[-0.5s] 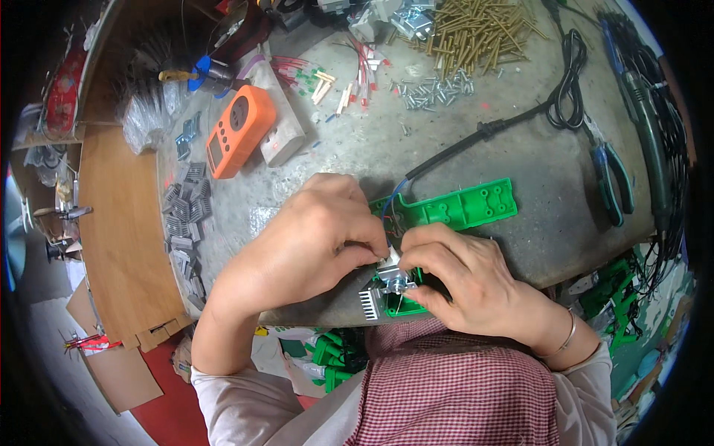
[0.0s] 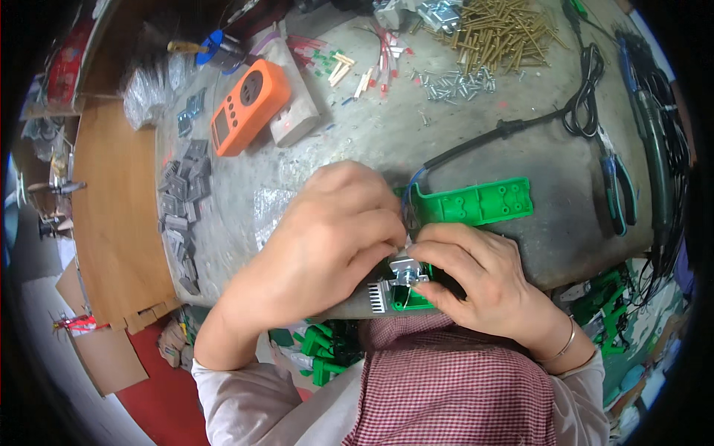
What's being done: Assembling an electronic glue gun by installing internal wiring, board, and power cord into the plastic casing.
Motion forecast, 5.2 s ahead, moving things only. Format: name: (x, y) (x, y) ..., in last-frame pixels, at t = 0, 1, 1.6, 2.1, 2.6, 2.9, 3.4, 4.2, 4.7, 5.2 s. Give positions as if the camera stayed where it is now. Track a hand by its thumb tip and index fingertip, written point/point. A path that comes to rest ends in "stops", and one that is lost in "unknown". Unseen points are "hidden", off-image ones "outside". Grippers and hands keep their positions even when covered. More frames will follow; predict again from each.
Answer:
black power cord: (576, 111) (576, 111) (590, 136) (587, 122) (578, 149) (576, 149) (579, 148) (582, 147) stops
open green glue gun body with metal tip: (435, 210) (413, 225) (409, 222) (406, 220) (402, 215) (402, 214) (407, 215) (408, 214) (396, 215) (388, 219)
left hand: (382, 252)/(399, 237) (428, 310)/(403, 256) (423, 315)/(399, 260) (421, 309)/(395, 259) (423, 297)/(415, 268) (424, 296)/(416, 263) (433, 307)/(419, 259) (429, 285)/(420, 241) (431, 289)/(422, 250) (433, 311)/(420, 252)
right hand: (424, 285)/(418, 255) (550, 169)/(535, 142) (550, 210)/(544, 186) (546, 205)/(533, 186) (439, 210)/(429, 201) (439, 231)/(417, 217) (442, 231)/(423, 212) (446, 241)/(426, 215) (432, 235)/(412, 211) (421, 246)/(402, 220)

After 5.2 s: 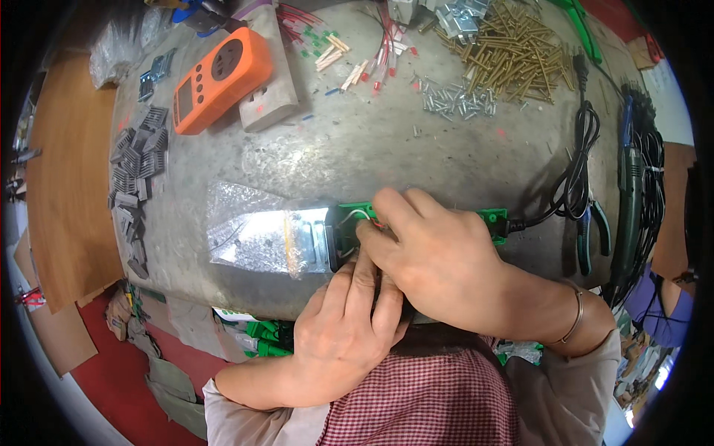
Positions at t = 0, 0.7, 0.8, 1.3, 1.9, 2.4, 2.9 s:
green plastic casing cover half: (579, 22) (579, 22) (579, 22) (586, 3) (628, 162) (421, 230) (296, 260)
open green glue gun body with metal tip: (357, 225) (326, 242) (365, 226) (382, 228) (380, 226) (358, 231) (492, 208)
left hand: (392, 320)/(387, 266) (386, 318)/(385, 255) (386, 317)/(396, 244) (395, 318)/(413, 238) (396, 315)/(412, 233) (399, 308)/(406, 248) (388, 309)/(395, 265)
right hand: (389, 259)/(372, 230) (406, 231)/(381, 201) (560, 12)/outside (597, 28)/(600, 35) (572, 211)/(550, 168) (416, 230)/(408, 195) (372, 212)/(364, 202)

